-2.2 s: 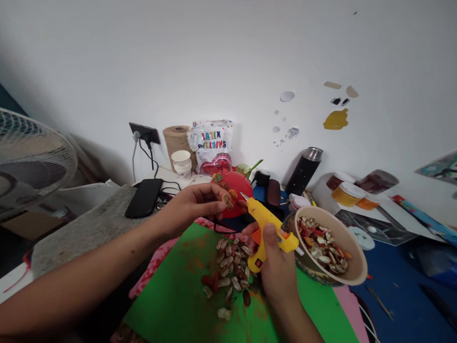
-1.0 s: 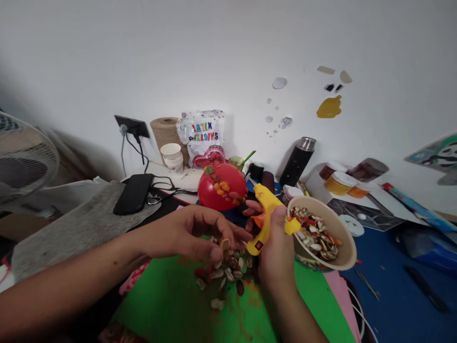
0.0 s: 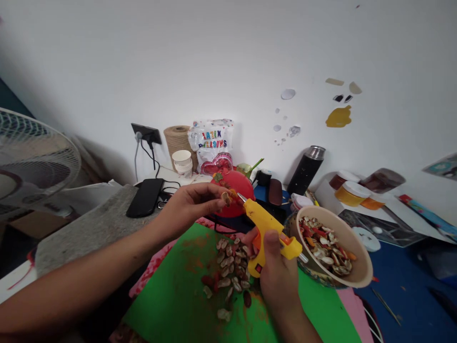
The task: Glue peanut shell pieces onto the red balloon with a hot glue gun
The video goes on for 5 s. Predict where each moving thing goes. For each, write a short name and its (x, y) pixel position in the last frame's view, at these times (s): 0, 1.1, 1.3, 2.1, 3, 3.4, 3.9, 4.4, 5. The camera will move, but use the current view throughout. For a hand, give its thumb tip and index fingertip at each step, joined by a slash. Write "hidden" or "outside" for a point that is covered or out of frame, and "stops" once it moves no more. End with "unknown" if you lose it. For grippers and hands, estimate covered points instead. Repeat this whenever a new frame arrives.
right hand: (269, 225)/(244, 245) (258, 230)/(244, 258) (256, 231)/(243, 256) (254, 230)/(246, 260) (253, 227)/(248, 258) stops

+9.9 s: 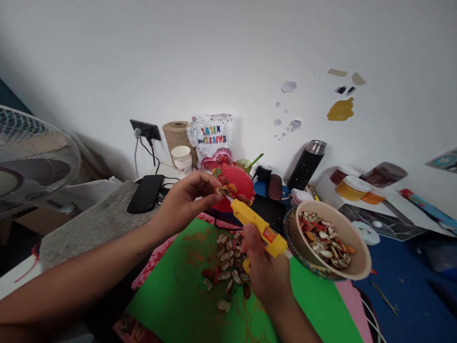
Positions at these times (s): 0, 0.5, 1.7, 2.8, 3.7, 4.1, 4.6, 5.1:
yellow hot glue gun: (254, 222) (256, 221) (258, 220) (273, 214) (267, 214) (264, 214) (260, 215) (259, 215)
orange-painted peanut shell: (221, 191) (220, 191) (221, 190) (198, 145) (229, 169) (227, 172) (223, 171) (221, 173)
left hand: (226, 198)/(217, 190) (224, 199)/(218, 189) (226, 196)/(219, 188) (204, 151)/(196, 145) (229, 170)/(230, 172) (226, 169)/(227, 173) (220, 169)/(222, 172) (219, 167)/(221, 173)
right hand: (246, 218)/(247, 253) (248, 217)/(246, 249) (251, 215)/(247, 247) (271, 209)/(253, 236) (265, 210)/(250, 237) (260, 212)/(247, 237) (254, 214)/(242, 236) (251, 214)/(241, 236)

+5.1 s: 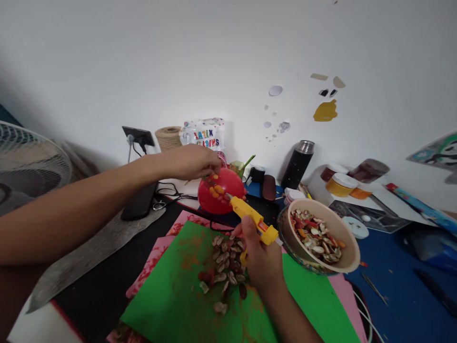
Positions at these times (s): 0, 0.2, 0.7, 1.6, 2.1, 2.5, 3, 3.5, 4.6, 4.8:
yellow hot glue gun: (251, 215) (252, 215) (261, 215) (266, 215) (261, 214) (258, 214) (258, 214) (259, 217) stops
red-painted peanut shell: (204, 277) (204, 277) (204, 277) (204, 277) (204, 277) (204, 277) (204, 277) hidden (217, 207) (223, 224)
left hand: (211, 171)/(214, 176) (214, 168)/(219, 173) (202, 163)/(206, 164) (214, 249)/(217, 254) (216, 255)/(224, 252) (213, 251)/(214, 256) (199, 272)/(207, 270) (205, 280)/(209, 277) (219, 210)/(218, 203) (225, 223)/(220, 217)
right hand: (243, 215)/(235, 237) (245, 215)/(233, 234) (257, 211)/(240, 228) (264, 206)/(247, 226) (256, 207)/(243, 227) (252, 208)/(242, 230) (249, 210)/(242, 229) (252, 213)/(238, 229) (254, 215)/(239, 227) (258, 215)/(239, 226)

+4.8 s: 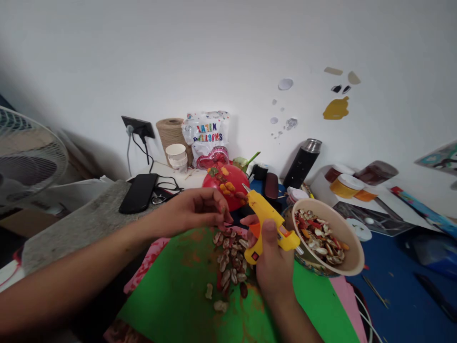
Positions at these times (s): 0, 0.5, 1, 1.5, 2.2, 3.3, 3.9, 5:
yellow hot glue gun: (268, 216) (270, 214) (272, 214) (273, 211) (255, 219) stops
red-painted peanut shell: (227, 222) (234, 241) (227, 279) (221, 199) (222, 190) (223, 197) stops
left hand: (229, 222)/(224, 215) (235, 250)/(236, 244) (224, 300)/(225, 288) (224, 212)/(219, 205) (225, 200)/(220, 193) (228, 207)/(223, 198) (228, 207)/(223, 198) (226, 205)/(220, 196)
right hand: (265, 214)/(242, 224) (272, 207)/(243, 215) (277, 207)/(248, 212) (283, 208)/(248, 216) (252, 218)/(233, 236) (246, 220)/(235, 246) (246, 218)/(239, 248) (246, 218)/(239, 247)

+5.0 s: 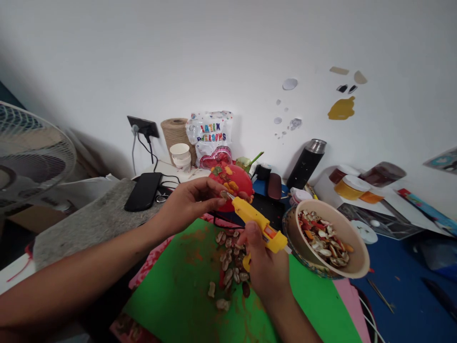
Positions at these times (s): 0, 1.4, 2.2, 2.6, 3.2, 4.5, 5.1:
left hand: (229, 204)/(223, 195) (228, 200)/(223, 192) (227, 198)/(221, 191) (227, 198)/(220, 190) (226, 194)/(218, 188) (231, 203)/(228, 199) (231, 203)/(228, 199)

